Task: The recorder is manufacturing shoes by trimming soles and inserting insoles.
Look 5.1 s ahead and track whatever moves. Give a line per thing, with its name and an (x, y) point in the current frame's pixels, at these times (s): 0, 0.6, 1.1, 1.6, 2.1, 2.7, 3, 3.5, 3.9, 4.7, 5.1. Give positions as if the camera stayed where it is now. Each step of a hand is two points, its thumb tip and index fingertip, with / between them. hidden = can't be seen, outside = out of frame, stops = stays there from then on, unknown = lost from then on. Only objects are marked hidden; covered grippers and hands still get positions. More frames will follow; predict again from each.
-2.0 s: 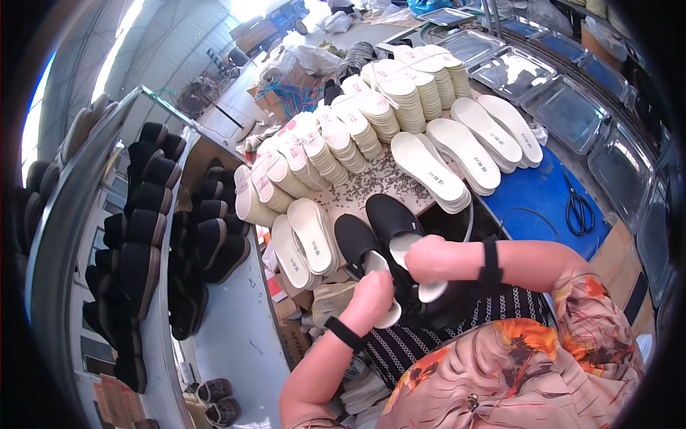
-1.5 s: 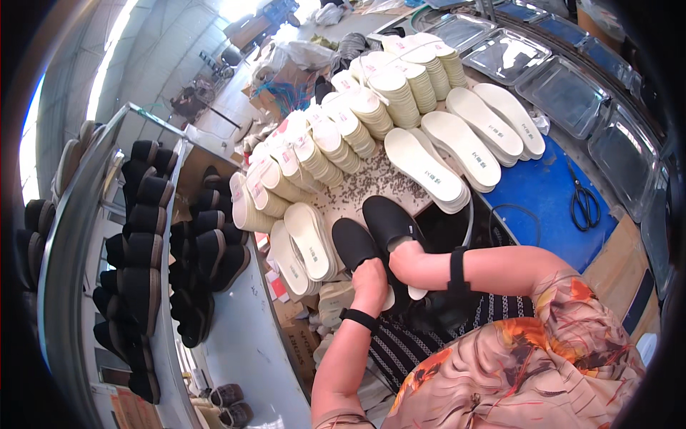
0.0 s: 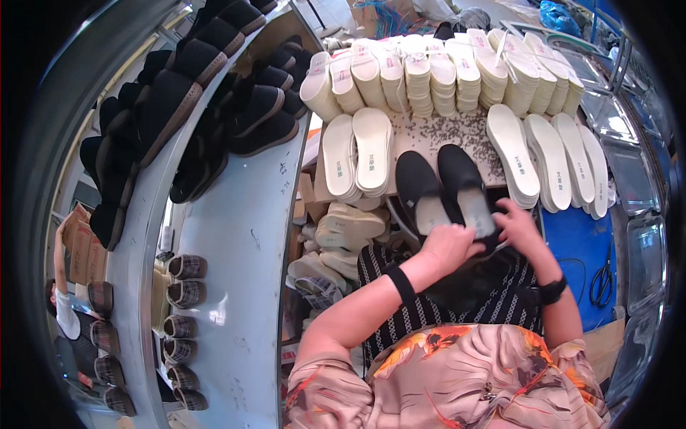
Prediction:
black slip-on shoe: (422, 196) (205, 237) hidden hidden hidden (191, 232) stops
black slip-on shoe: (465, 193) (209, 196) hidden hidden hidden (198, 206) stops
plaid slip-on shoe: hidden hidden hidden hidden (618, 395) (477, 172) (419, 193) (414, 184) (422, 185) (405, 223) (401, 208)
plaid slip-on shoe: hidden hidden hidden hidden hidden (524, 177) (463, 202) (456, 212) (448, 219) (402, 268) (404, 249)
black scissors: (603, 275) (603, 275) (603, 275) (603, 275) (603, 275) (603, 275) (603, 275) (598, 280) (625, 258) (490, 248) (487, 250)
left hand: (481, 247)/(463, 236) (212, 204)/(200, 220) (210, 205)/(201, 200) (399, 222)/(397, 210) (479, 261)/(482, 244) (461, 212)/(463, 198) (411, 205)/(392, 193) (447, 208)/(425, 206) (431, 215)/(429, 210) (392, 258)/(397, 245) (389, 239)/(390, 230)
right hand: (497, 217)/(499, 203) (475, 238)/(473, 227) (491, 240)/(493, 227) unknown

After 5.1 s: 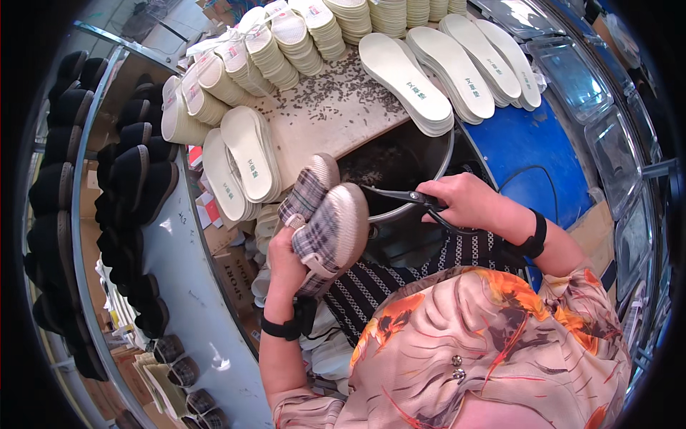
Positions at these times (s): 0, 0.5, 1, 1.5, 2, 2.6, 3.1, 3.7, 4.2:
plaid slip-on shoe: (307, 196) (310, 202) (331, 199) (316, 168) (330, 176) stops
plaid slip-on shoe: (329, 238) (268, 235) (291, 223) (365, 168) (369, 163) stops
black scissors: (418, 199) (383, 213) (392, 216) (530, 159) (553, 150) hidden hidden hidden (552, 151)
white insole: hidden hidden hidden hidden (197, 83) (197, 83) (194, 85) (201, 85) (238, 204)
white insole: hidden hidden hidden hidden (224, 51) (209, 51) (224, 53) (199, 41) (425, 145)
left hand: (308, 238)/(306, 227) (266, 236)/(279, 207) (308, 239)/(316, 220) (348, 181)/(329, 170) (318, 209)/(308, 183) (234, 78)/(215, 74) (215, 95)/(198, 87) (207, 106)/(203, 101) (165, 234)/(179, 226)
right hand: (428, 222)/(421, 193) (399, 233)/(390, 198) (403, 238)/(393, 208) (522, 154)/(517, 154) (561, 158)/(563, 140) (249, 71)/(249, 63) (250, 71)/(251, 65) (247, 32)/(240, 28) (513, 90)/(497, 80)

